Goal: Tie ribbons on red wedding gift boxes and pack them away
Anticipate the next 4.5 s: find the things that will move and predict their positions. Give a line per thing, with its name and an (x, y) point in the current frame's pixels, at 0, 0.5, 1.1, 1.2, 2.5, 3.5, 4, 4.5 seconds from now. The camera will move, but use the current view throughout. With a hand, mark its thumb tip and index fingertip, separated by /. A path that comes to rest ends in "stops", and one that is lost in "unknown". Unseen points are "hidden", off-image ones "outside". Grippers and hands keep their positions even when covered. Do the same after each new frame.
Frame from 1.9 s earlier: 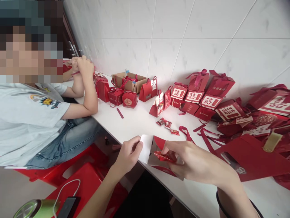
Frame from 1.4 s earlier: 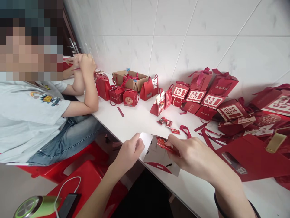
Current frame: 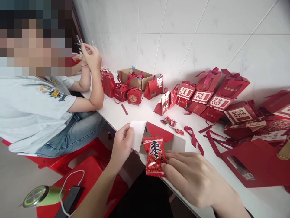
red gift box with gold rope handles: (159, 145) (158, 145) (156, 153) (156, 153) (159, 149) (164, 155) (166, 159) (160, 151)
red jujube snack packet: (155, 156) (153, 163) (155, 151) (153, 151) (154, 149) (158, 154) (160, 157) (152, 150)
small dark red wrapped candies: (166, 121) (166, 121) (166, 121) (166, 120) (163, 149) hidden hidden hidden
left hand: (133, 128)/(134, 136) (132, 128)/(130, 137) (141, 135)/(141, 140) (141, 135)/(140, 141) (141, 135)/(139, 144) (148, 140)/(145, 149) (146, 140)/(143, 149) (141, 137)/(140, 146)
right hand: (170, 164)/(175, 183) (167, 166)/(173, 184) (173, 129)/(171, 131) (171, 122)/(169, 120) (168, 153)/(166, 147) (164, 154)/(168, 159) (172, 126)/(172, 124) (179, 126)/(177, 123)

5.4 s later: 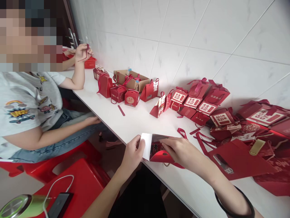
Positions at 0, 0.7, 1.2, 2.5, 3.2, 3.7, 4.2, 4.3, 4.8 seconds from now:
red gift box with gold rope handles: (161, 151) (160, 152) (161, 154) (165, 151) (169, 153) (169, 154) (169, 154) (173, 157) (172, 152)
long red satin ribbon: (183, 133) (183, 133) (183, 133) (183, 133) (183, 133) (183, 133) (183, 133) (183, 133) (200, 158)
left hand: (145, 139)/(143, 147) (145, 139)/(145, 146) (146, 140)/(145, 142) (152, 136)/(154, 127) (160, 146)/(158, 134) (162, 152)/(159, 141) (164, 146)/(166, 137) (164, 149)/(167, 136) (176, 166)/(159, 136)
right hand: (164, 143)/(167, 155) (161, 136)/(158, 136) (175, 149)/(171, 143) (174, 159)/(166, 155) (174, 148)/(178, 134) (176, 149)/(173, 136) (173, 154)/(168, 140) (177, 154)/(168, 141) (191, 141)/(197, 148)

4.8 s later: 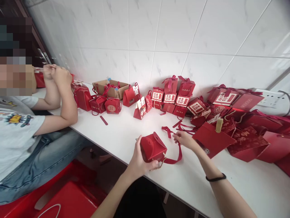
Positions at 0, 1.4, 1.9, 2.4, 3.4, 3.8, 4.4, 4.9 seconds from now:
red gift box with gold rope handles: (153, 150) (186, 151) (179, 150) (179, 150) (179, 150) (187, 150) (186, 147) (178, 145)
long red satin ribbon: (179, 148) (167, 176) (143, 165) (144, 165) (144, 164) (158, 162) (164, 153) (163, 156)
left hand: (158, 162)/(141, 137) (155, 108)/(157, 118) (170, 136)/(168, 138) (170, 135)/(170, 137) (171, 135)/(171, 137) (178, 127)/(182, 126) (197, 126)/(189, 126) (184, 129)/(178, 132)
right hand: (171, 135)/(177, 140) (201, 190)/(198, 193) (181, 140)/(177, 142) (176, 140)/(173, 139) (175, 138)/(172, 138) (181, 132)/(179, 134) (197, 128)/(197, 128) (190, 145)/(200, 151)

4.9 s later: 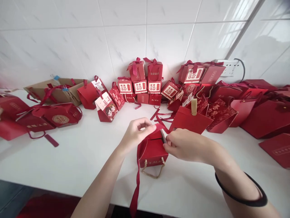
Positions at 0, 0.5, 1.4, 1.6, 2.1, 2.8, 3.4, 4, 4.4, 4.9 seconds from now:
long red satin ribbon: (138, 170) (137, 176) (138, 175) (137, 172) (141, 156) (137, 148) (147, 138) (152, 136) stops
left hand: (156, 126)/(150, 132) (157, 132)/(155, 139) (160, 134)/(158, 141) (161, 131)/(160, 135) (142, 156)/(138, 165) (131, 144)/(125, 151) (145, 138)/(136, 142) (146, 138)/(140, 142) (144, 136)/(136, 142) (144, 136)/(140, 139)
right hand: (168, 144)/(179, 149) (168, 145)/(180, 154) (164, 134)/(168, 140) (168, 127)/(175, 133) (199, 92)/(197, 104) (223, 94)/(220, 105) (164, 133)/(168, 134) (163, 140)/(168, 143) (166, 135)/(176, 141) (164, 139)/(169, 140)

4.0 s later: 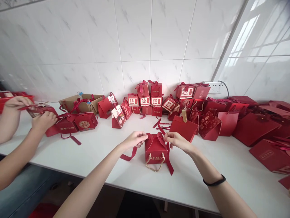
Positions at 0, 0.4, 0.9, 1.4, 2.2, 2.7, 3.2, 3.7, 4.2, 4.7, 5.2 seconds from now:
long red satin ribbon: (154, 136) (155, 135) (155, 135) (153, 136) (158, 108) (159, 106) (158, 108) (156, 112) (153, 115) stops
left hand: (150, 137)/(145, 140) (148, 135)/(142, 140) (148, 135)/(145, 138) (130, 126)/(124, 131) (159, 109)/(163, 106) (161, 108)/(160, 108) (160, 108)/(159, 110) (156, 104)/(154, 107) (155, 104)/(148, 110) (154, 104)/(151, 109) (156, 106)/(155, 108)
right hand: (162, 138)/(166, 142) (164, 134)/(172, 141) (162, 136)/(167, 139) (179, 119)/(188, 128) (162, 105)/(164, 103) (160, 104)/(160, 109) (163, 101)/(162, 114) (161, 111)/(158, 110) (156, 116)/(157, 115) (157, 110)/(157, 117) (156, 118)/(157, 116)

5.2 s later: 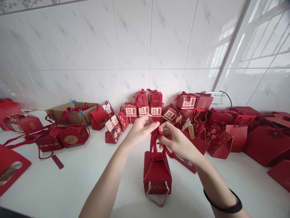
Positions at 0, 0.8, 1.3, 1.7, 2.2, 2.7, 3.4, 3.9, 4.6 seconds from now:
red gift box with gold rope handles: (157, 173) (154, 169) (154, 169) (155, 168) (154, 169) (156, 173) (156, 173) (159, 181) (160, 182)
long red satin ribbon: (156, 133) (161, 134) (157, 153) (157, 156) (156, 155) (157, 158) (156, 164) (159, 171) (153, 167)
left hand: (160, 122)/(159, 124) (155, 124)/(155, 126) (133, 146)/(130, 147) (130, 154)/(130, 156) (124, 155)/(120, 147) (150, 159)/(143, 167) (145, 163)/(137, 169) (147, 174)/(138, 185) (145, 178)/(147, 174)
right hand: (160, 137)/(161, 134) (168, 133)/(165, 139) (194, 175)/(192, 160) (205, 177)/(204, 175) (213, 184)/(217, 178) (165, 159)/(171, 172) (174, 167)/(180, 176) (177, 171)/(183, 182) (159, 164)/(157, 171)

